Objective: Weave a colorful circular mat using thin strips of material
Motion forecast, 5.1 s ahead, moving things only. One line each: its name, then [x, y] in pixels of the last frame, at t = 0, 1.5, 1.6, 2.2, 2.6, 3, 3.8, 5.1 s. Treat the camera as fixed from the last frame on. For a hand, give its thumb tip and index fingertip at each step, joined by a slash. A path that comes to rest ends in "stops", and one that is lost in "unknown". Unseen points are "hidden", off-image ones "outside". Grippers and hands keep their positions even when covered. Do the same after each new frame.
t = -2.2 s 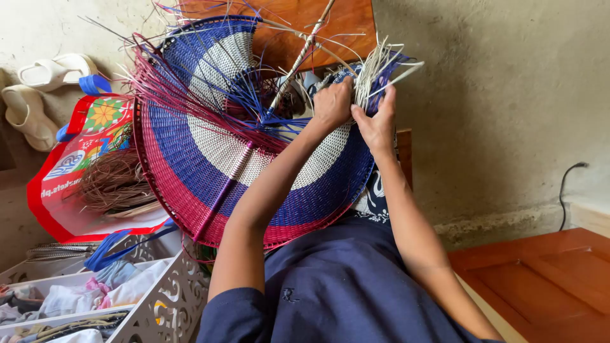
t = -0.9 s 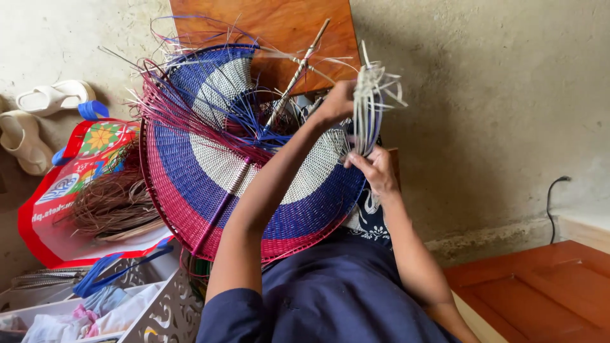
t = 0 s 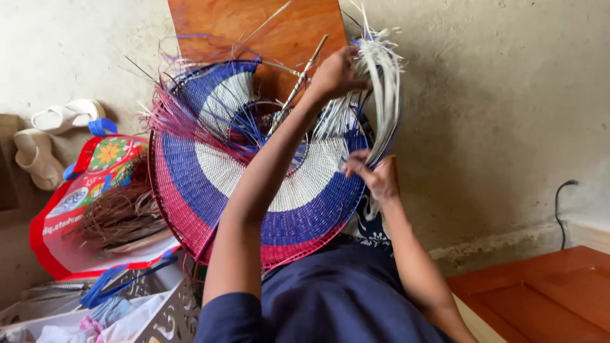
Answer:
left hand: [367, 90]/[355, 53] [356, 163]/[352, 171] [351, 146]/[351, 155] [379, 157]/[372, 155] [370, 52]/[392, 70] [360, 52]/[372, 63] [383, 86]/[376, 106] [386, 195]/[379, 218]
right hand: [347, 161]/[347, 161] [384, 57]/[348, 67] [398, 61]/[343, 78] [397, 90]/[382, 94] [377, 121]/[363, 137] [393, 138]/[380, 153] [397, 147]/[383, 163] [339, 69]/[339, 59]

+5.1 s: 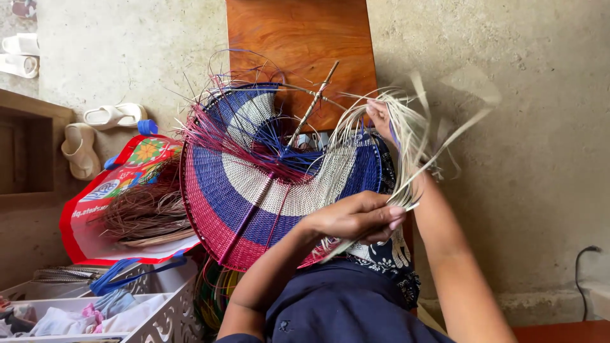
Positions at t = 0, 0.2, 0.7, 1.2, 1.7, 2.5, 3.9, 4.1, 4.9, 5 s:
round woven mat in blue, cream and magenta with loose strips: [281, 173] [282, 174] [282, 178] [287, 176] [283, 170] [279, 160] [278, 160] [273, 163] [278, 173] [275, 171]
left hand: [398, 209]/[390, 231] [372, 213]/[368, 235] [321, 213]/[329, 233] [173, 191]/[179, 194] [250, 179]/[249, 149] [340, 168]/[326, 156] [331, 160]/[321, 158] [331, 161]/[320, 159] [365, 150]/[378, 141] [366, 154]/[380, 149]
right hand: [365, 107]/[366, 99] [372, 111]/[370, 109] [387, 120]/[382, 120] [315, 220]/[308, 218] [293, 250]/[293, 246] [345, 73]/[354, 84] unknown

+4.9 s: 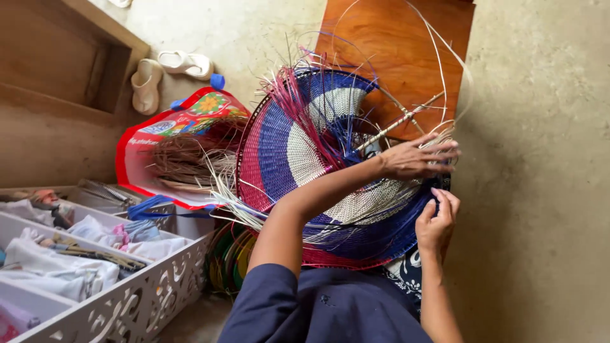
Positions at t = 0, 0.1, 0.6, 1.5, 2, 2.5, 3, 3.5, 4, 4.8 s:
left hand: [433, 175]/[452, 171] [434, 180]/[451, 179] [434, 182]/[442, 183] [431, 177]/[441, 181] [425, 177]/[442, 185] [419, 179]/[438, 186] [420, 193]/[441, 193] [427, 190]/[444, 191] [449, 192]/[439, 188] [441, 195]/[440, 195]
right hand: [431, 200]/[430, 188] [431, 200]/[429, 188] [433, 202]/[430, 190] [437, 198]/[443, 186] [449, 183]/[447, 181] unknown

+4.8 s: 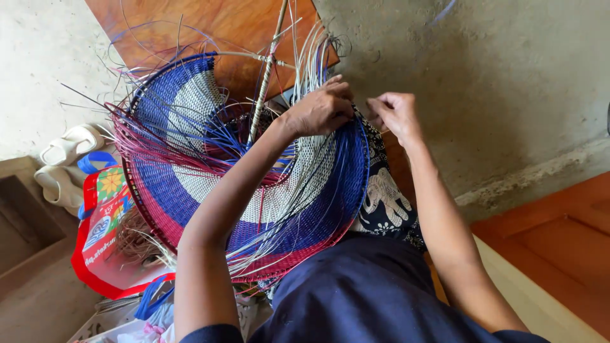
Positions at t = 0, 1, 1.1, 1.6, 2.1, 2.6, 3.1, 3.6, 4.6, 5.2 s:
left hand: [347, 118]/[347, 118] [358, 102]/[356, 98] [358, 106]/[349, 101] [355, 123]/[347, 121] [359, 119]/[359, 114] [363, 108]/[357, 103] [354, 123]/[347, 119] [359, 120]/[358, 113] [351, 120]/[343, 121] [291, 141]/[285, 143]
right hand: [371, 100]/[370, 105] [355, 126]/[352, 114] [357, 128]/[353, 118] [357, 130]/[356, 123] [429, 66]/[423, 61] [356, 129]/[355, 123] [359, 131]/[356, 120] [453, 57]/[444, 48] [359, 132]/[353, 122] [360, 128]/[357, 118]

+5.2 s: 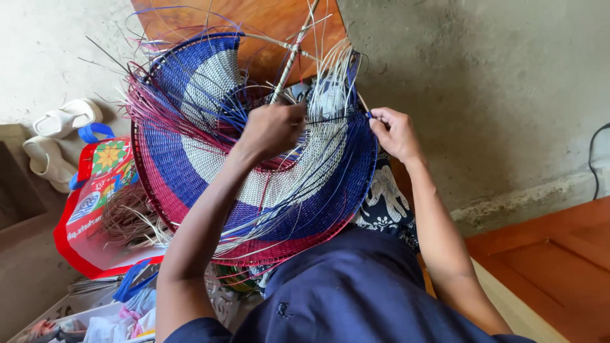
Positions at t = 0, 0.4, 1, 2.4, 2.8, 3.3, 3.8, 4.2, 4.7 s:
left hand: [303, 125]/[297, 127] [266, 140]/[260, 140] [267, 142]/[260, 145] [269, 138]/[266, 140] [264, 133]/[259, 136] [292, 107]/[289, 115] [290, 118]/[289, 121] [222, 139]/[213, 140] [260, 128]/[259, 128]
right hand: [369, 122]/[368, 113] [370, 121]/[365, 117] [376, 116]/[373, 113] [321, 104]/[322, 93] [307, 125]/[304, 120] [323, 113]/[315, 117] [317, 119]/[312, 119] [316, 115]/[307, 104] [292, 128]/[285, 125]

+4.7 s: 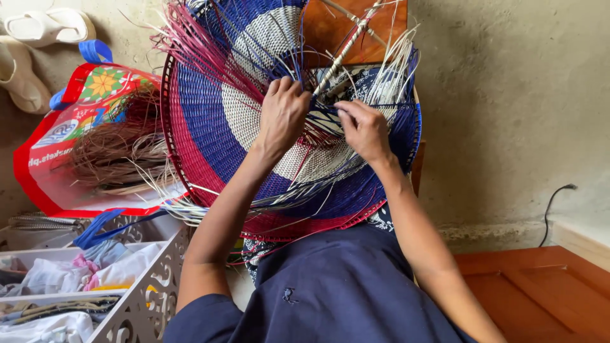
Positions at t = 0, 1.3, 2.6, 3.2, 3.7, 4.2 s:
round woven mat in blue, cream and magenta with loose strips: [292, 114] [292, 115] [294, 107] [296, 104] stops
left hand: [304, 101]/[305, 101] [302, 119]/[295, 112] [307, 125]/[302, 112] [312, 121]/[309, 108] [311, 118]/[306, 105] [308, 116]/[304, 104]
right hand: [340, 109]/[334, 105] [311, 121]/[305, 112] [312, 121]/[308, 121] [324, 117]/[323, 121] [329, 121]/[338, 136] [327, 123]/[335, 139]

